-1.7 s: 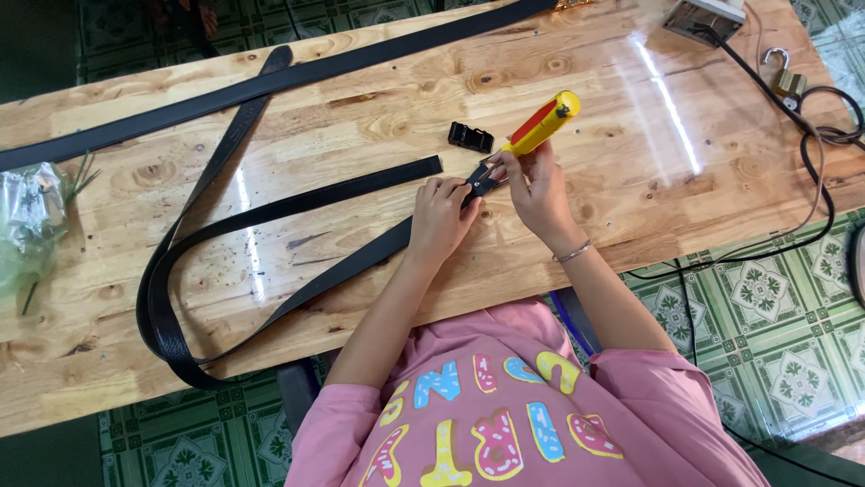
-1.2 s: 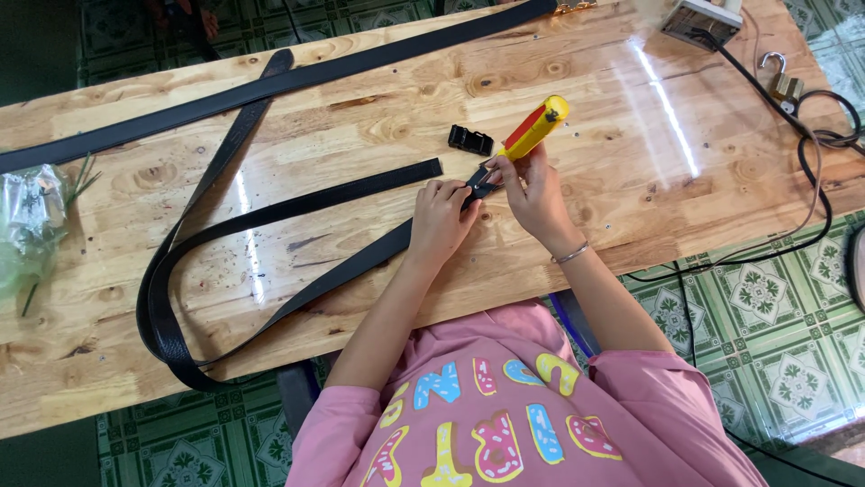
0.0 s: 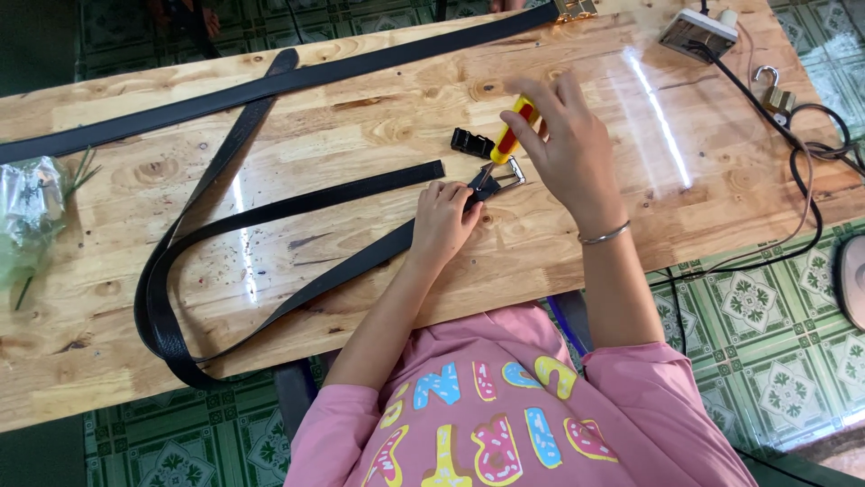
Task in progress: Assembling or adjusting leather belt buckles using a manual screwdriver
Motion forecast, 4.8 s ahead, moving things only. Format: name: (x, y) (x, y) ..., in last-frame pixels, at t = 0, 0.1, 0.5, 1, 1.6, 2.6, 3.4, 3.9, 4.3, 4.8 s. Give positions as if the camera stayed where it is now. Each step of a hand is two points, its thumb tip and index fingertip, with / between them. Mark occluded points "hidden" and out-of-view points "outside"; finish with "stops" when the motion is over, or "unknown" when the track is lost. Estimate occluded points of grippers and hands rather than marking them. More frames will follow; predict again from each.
yellow and red screwdriver: (514, 131) (517, 132) (516, 133) (503, 136) (515, 140) (511, 146) (514, 145) (510, 143) (509, 148) (504, 148)
right hand: (509, 115)/(514, 77) (512, 116)/(517, 84) (512, 120)/(518, 77) (499, 134)/(510, 88) (525, 140)/(534, 94) (510, 135)/(515, 91) (521, 136)/(538, 75) (510, 133)/(516, 87) (509, 145)/(511, 100) (504, 141)/(506, 96)

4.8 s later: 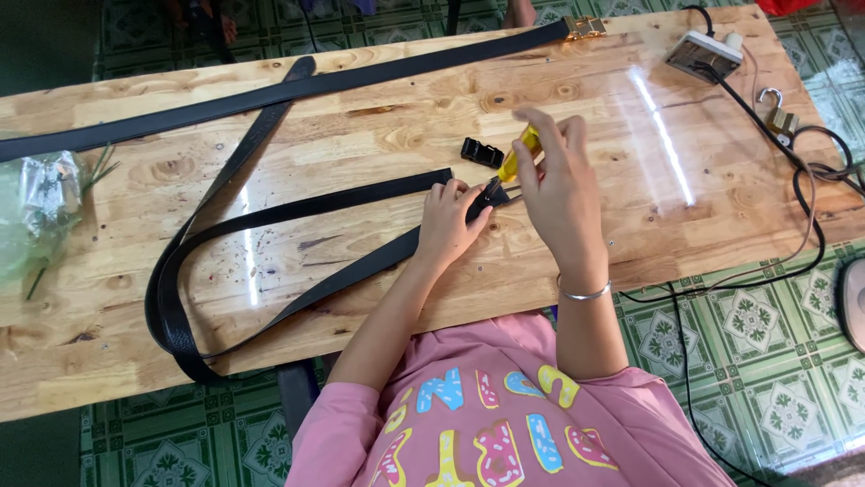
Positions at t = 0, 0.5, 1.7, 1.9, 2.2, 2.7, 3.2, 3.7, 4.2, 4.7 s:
yellow and red screwdriver: (518, 156) (521, 155) (521, 160) (523, 162) (528, 159) (522, 155) (522, 166) (527, 160) (532, 154) (537, 153)
right hand: (518, 149)/(521, 106) (516, 146)/(528, 109) (511, 153)/(525, 127) (506, 167)/(529, 124) (534, 169)/(548, 111) (514, 150)/(535, 104) (516, 163)/(525, 121) (519, 152)/(535, 117) (527, 154)/(539, 101) (537, 151)/(552, 100)

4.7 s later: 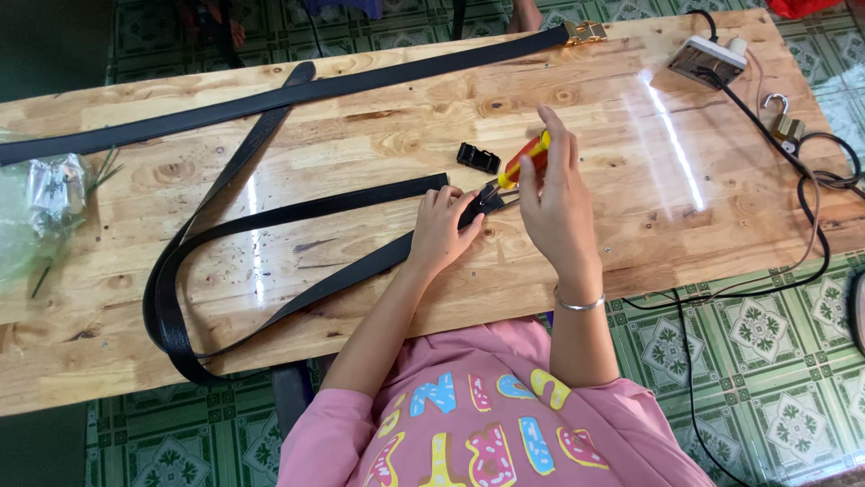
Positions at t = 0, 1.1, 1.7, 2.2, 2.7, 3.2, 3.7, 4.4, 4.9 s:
yellow and red screwdriver: (523, 161) (514, 159) (502, 171) (497, 170) (502, 163) (505, 162) (511, 168) (505, 162) (509, 158)
right hand: (523, 159)/(537, 108) (502, 154)/(526, 112) (510, 159)/(522, 117) (495, 163)/(512, 120) (497, 152)/(511, 114) (495, 157)/(509, 124) (519, 168)/(528, 121) (496, 154)/(510, 116) (500, 150)/(515, 117)

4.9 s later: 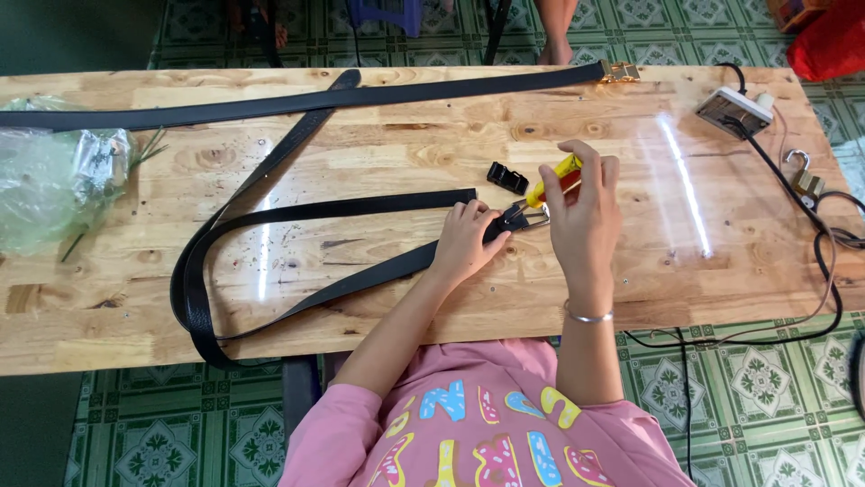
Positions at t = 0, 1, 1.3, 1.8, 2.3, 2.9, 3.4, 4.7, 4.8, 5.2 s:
yellow and red screwdriver: (553, 181) (554, 182) (554, 188) (556, 191) (568, 191) (552, 184) (542, 173) (532, 167) (533, 164) (524, 166)
left hand: (506, 235)/(499, 216) (505, 235)/(499, 215) (504, 235)/(499, 216) (504, 237)/(497, 216) (505, 237)/(499, 216) (469, 347)/(473, 339) (377, 348)/(373, 343) (362, 358)/(362, 344) (361, 356)/(361, 341) (376, 366)/(375, 343)
right hand: (544, 173)/(564, 145) (548, 167)/(567, 144) (563, 192)/(579, 138) (554, 186)/(579, 145) (561, 179)/(581, 170) (546, 194)/(556, 158) (541, 173)/(548, 138) (516, 156)/(559, 154) (516, 148)/(548, 142) (515, 182)/(523, 141)

